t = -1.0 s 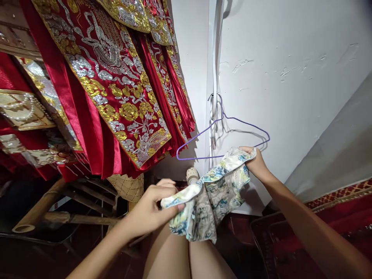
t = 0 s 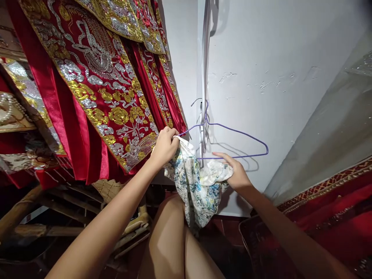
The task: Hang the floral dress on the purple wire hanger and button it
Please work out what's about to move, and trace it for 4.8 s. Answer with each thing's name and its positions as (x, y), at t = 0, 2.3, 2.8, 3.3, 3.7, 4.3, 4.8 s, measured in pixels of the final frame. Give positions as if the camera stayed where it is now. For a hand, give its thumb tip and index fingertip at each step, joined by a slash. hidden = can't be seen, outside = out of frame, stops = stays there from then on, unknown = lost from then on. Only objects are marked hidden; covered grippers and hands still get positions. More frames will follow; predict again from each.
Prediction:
white and blue floral dress: (199, 184) (166, 206) (188, 170) (189, 184) (186, 181) (190, 181) (204, 177)
purple wire hanger: (209, 136) hidden hidden (198, 138) stops
right hand: (219, 171)/(215, 156) (219, 230)/(189, 184) (214, 260)/(197, 227) (209, 216)/(204, 219) (205, 192)/(207, 200) (214, 197)/(216, 208) (202, 200)/(203, 211)

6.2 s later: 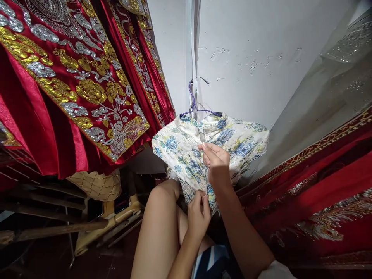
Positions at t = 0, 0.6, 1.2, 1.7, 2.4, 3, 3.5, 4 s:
white and blue floral dress: (199, 155) (194, 153) (196, 158) (195, 151) (203, 195) (199, 193) (196, 176) (189, 174)
left hand: (206, 197)/(207, 202) (199, 171)/(201, 168) (178, 121)/(179, 123) (146, 151)/(143, 155) (180, 165)/(182, 169) (193, 182)/(193, 188) (177, 193)/(175, 189) (159, 170)/(154, 176)
right hand: (202, 143)/(199, 147) (203, 130)/(199, 135) (195, 140)/(194, 144) (201, 156)/(199, 160) (212, 175)/(211, 184) (201, 183)/(199, 176) (204, 134)/(199, 127) (214, 141)/(219, 146)

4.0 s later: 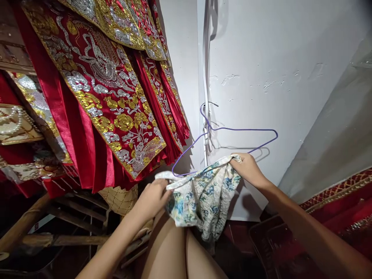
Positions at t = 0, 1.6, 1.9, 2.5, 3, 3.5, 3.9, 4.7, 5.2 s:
white and blue floral dress: (205, 195) (218, 193) (225, 181) (166, 246) (201, 167) (206, 184) (201, 180) (205, 180) (204, 177)
purple wire hanger: (214, 141) (206, 133) (202, 128) (162, 182) (229, 121) (211, 136) stops
left hand: (174, 189)/(169, 194) (168, 152)/(169, 155) (176, 147)/(173, 149) (179, 143)/(190, 168) (166, 178)/(190, 177) (204, 217)/(197, 201) (212, 222)/(204, 205) (210, 223)/(206, 213) (210, 219)/(210, 213)
right hand: (230, 160)/(237, 166) (272, 149)/(250, 147) (276, 127)/(255, 128) (204, 213)/(203, 163) (244, 153)/(248, 129) (230, 208)/(227, 206) (212, 212)/(217, 220) (218, 217)/(219, 229) (216, 219)/(214, 232)

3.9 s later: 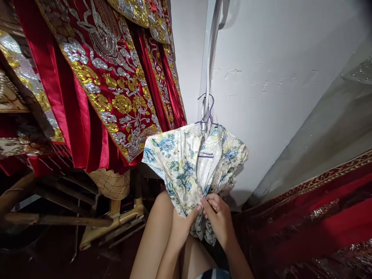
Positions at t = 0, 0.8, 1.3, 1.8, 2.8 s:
white and blue floral dress: (195, 169) (198, 169) (198, 166) (201, 167) (209, 168)
left hand: (201, 205)/(195, 192) (200, 206)/(197, 198) (199, 203)/(200, 198) (203, 204)/(207, 208) (204, 158)/(205, 147)
right hand: (202, 197)/(206, 205) (207, 201)/(207, 212) (205, 202)/(202, 213) (210, 193)/(208, 205) (218, 147)/(222, 156)

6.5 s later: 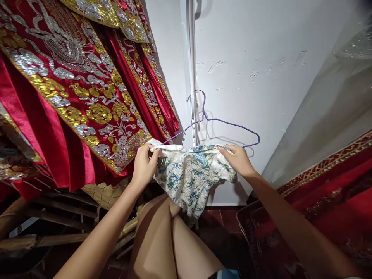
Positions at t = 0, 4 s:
white and blue floral dress: (192, 177) (183, 174)
purple wire hanger: (205, 129) (194, 132)
left hand: (158, 150)/(157, 153) (186, 203)/(185, 196)
right hand: (219, 148)/(230, 157) (198, 197)/(202, 210)

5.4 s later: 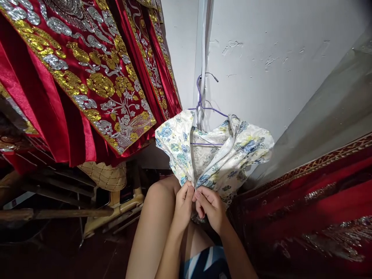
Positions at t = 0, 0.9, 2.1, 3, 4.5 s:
white and blue floral dress: (206, 159) (198, 157) (197, 150) (200, 199) (197, 168)
left hand: (194, 185)/(194, 198) (198, 187)/(198, 198) (146, 149)/(148, 150) (193, 191)/(188, 168) (166, 132)/(169, 132)
right hand: (196, 191)/(195, 203) (208, 119)/(204, 126) (202, 167)/(203, 176) (206, 169)/(180, 180) (215, 149)/(215, 154)

